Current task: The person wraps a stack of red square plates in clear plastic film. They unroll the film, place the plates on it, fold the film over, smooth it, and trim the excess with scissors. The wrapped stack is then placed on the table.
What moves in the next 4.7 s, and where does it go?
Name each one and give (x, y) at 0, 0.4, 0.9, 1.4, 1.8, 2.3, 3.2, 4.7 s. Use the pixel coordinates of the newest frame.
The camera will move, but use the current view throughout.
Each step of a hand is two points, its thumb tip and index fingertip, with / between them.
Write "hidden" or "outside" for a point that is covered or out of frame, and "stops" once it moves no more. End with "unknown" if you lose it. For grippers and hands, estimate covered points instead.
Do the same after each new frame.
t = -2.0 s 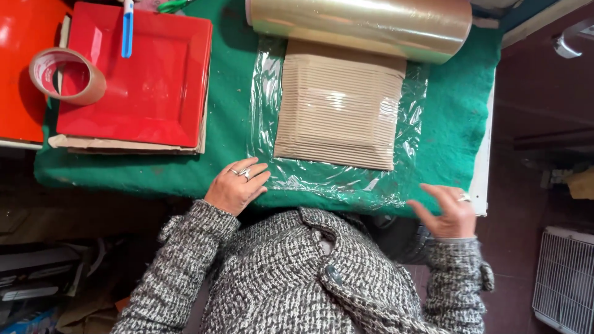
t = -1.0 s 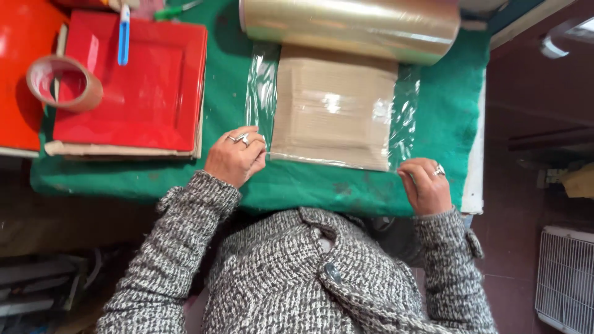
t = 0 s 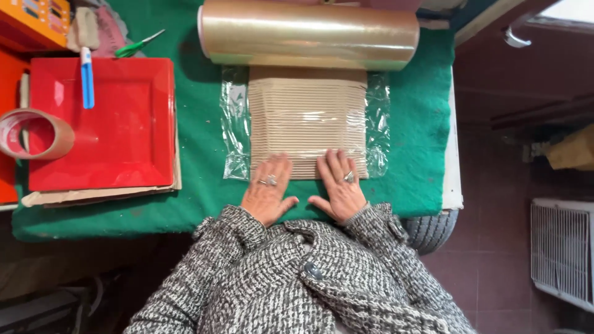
roll of clear plastic film: (308, 34) (308, 34) (308, 34) (308, 34) (308, 34) (308, 34) (303, 35) (298, 51)
left hand: (298, 201)/(288, 160) (272, 177)/(243, 142) (284, 205)/(255, 154) (281, 200)/(251, 154) (265, 184)/(218, 145) (300, 193)/(283, 129) (310, 119)/(289, 82) (315, 125)/(300, 94)
right hand: (309, 199)/(322, 157) (349, 171)/(377, 137) (358, 171)/(392, 136) (345, 182)/(367, 141) (369, 164)/(400, 132) (327, 136)/(353, 72) (270, 12)/(291, 8) (264, 43)/(292, 25)

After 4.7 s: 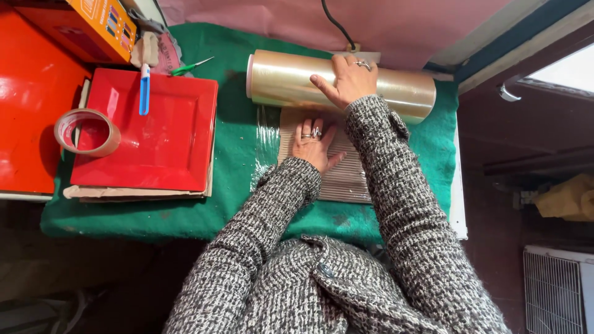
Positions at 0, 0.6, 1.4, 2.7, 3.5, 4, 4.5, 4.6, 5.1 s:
roll of clear plastic film: (341, 87) (345, 86) (347, 90) (340, 86) (350, 128) (344, 162) (344, 164) (341, 168) (336, 208)
left hand: (344, 154)/(332, 125) (346, 154)/(336, 123) (344, 156)/(335, 126) (258, 63)/(255, 75) (261, 102)/(263, 109) (261, 139)/(263, 140) (258, 154)/(256, 150) (255, 154)/(255, 151) (249, 188)/(255, 187)
right hand: (312, 78)/(336, 66) (311, 61)/(340, 58) (309, 75)/(340, 73) (412, 97)/(419, 98) (446, 128)/(438, 131) (438, 166)/(428, 164) (434, 178)/(428, 169) (435, 178)/(428, 170) (434, 206)/(420, 202)

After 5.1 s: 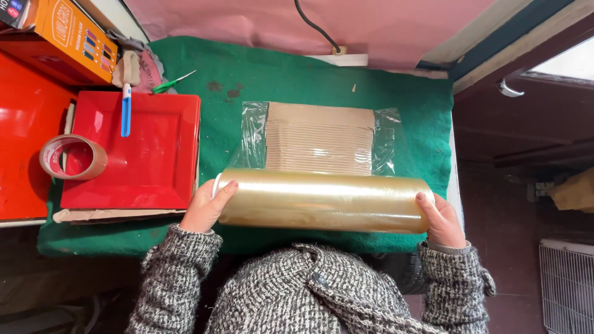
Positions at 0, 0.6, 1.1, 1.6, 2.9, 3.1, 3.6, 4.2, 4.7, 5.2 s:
roll of clear plastic film: (323, 201) (328, 210) (328, 220) (326, 229) (320, 225) stops
left hand: (232, 183)/(240, 183) (234, 205)/(238, 198) (235, 203)/(238, 201) (246, 219)/(209, 203) (333, 200)/(337, 163) (333, 200)/(338, 160) (292, 146)/(272, 109) (277, 144)/(252, 107) (271, 162)/(239, 118) (256, 171)/(231, 139)
right hand: (423, 196)/(411, 192) (423, 220)/(419, 206) (433, 219)/(421, 210) (418, 223)/(417, 224) (342, 149)/(356, 107) (352, 147)/(367, 108) (351, 155)/(365, 111) (360, 157)/(377, 119) (380, 158)/(401, 123) (389, 183)/(409, 148)

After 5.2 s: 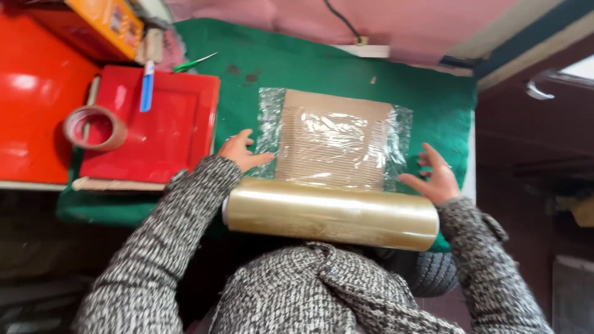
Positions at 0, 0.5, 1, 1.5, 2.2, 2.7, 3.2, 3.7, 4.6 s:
roll of clear plastic film: (331, 214) (331, 214) (331, 214) (331, 214) (331, 214) (331, 214) (331, 214) (331, 214) (348, 204)
square plate wrapped in corrugated cardboard: (333, 143) (333, 147) (330, 150) (330, 147) (333, 146) (335, 144) (330, 127) (331, 119) (339, 120)
left hand: (271, 160)/(247, 128) (280, 136)/(265, 148) (280, 102)/(275, 114) (277, 97)/(277, 99) (282, 95)/(282, 96) (281, 91)/(280, 92) (275, 66)/(276, 69) (274, 68)/(262, 57) (265, 191)/(262, 187)
right hand: (402, 179)/(425, 145) (401, 152)/(405, 157) (395, 119)/(410, 109) (400, 113)/(404, 109) (395, 109)/(397, 106) (401, 102)/(402, 101) (396, 79)/(397, 79) (405, 76)/(406, 71) (440, 206)/(452, 195)

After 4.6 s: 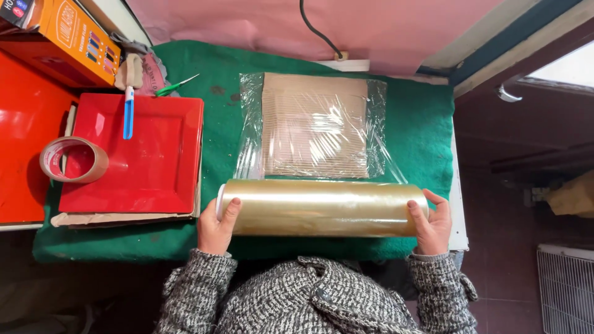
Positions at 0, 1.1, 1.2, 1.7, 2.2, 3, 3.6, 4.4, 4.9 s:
roll of clear plastic film: (323, 209) (315, 224) (314, 226) (316, 229) (316, 220) stops
left hand: (237, 201)/(235, 196) (272, 214)/(270, 198) (273, 214)/(270, 199) (272, 214)/(271, 200) (270, 174)/(267, 132) (281, 177)/(277, 113) (283, 170)/(275, 113) (283, 170)/(276, 113) (218, 102)/(191, 75)
right hand: (414, 204)/(425, 192) (401, 205)/(426, 163) (374, 193)/(378, 145) (291, 177)/(275, 144) (294, 176)/(274, 160) (288, 175)/(272, 146) (340, 141)/(359, 101) (354, 130)/(368, 92) (336, 204)/(319, 167)

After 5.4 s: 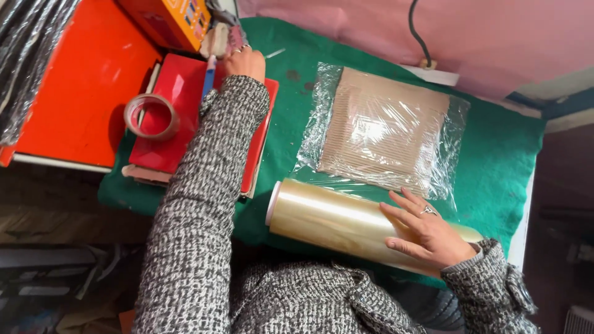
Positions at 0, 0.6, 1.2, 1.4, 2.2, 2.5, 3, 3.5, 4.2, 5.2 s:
roll of clear plastic film: (371, 229) (370, 227) (379, 228) (376, 225) (377, 218) (378, 216) (379, 214) (377, 215) (375, 215) (373, 219)
green-handled scissors: (264, 57) (404, 195) (492, 174) (484, 184) (474, 188) (481, 191) (501, 212) (484, 207) (471, 200) (436, 193)
left hand: (251, 58)/(250, 61) (382, 204)/(380, 194) (400, 225)/(395, 213) (401, 224)/(397, 211) (405, 225)/(403, 208) (407, 225)/(404, 207) (409, 224)/(406, 206) (408, 224)/(405, 206) (409, 225)/(406, 206) (408, 237)/(405, 209)
right hand: (389, 243)/(383, 204) (405, 230)/(395, 187) (471, 182)/(479, 185) (473, 196)/(481, 193) (469, 206)/(476, 188) (476, 207)/(485, 200) (511, 222)/(486, 224) (497, 219)/(480, 221) (481, 212)/(467, 216) (449, 207)/(439, 208)

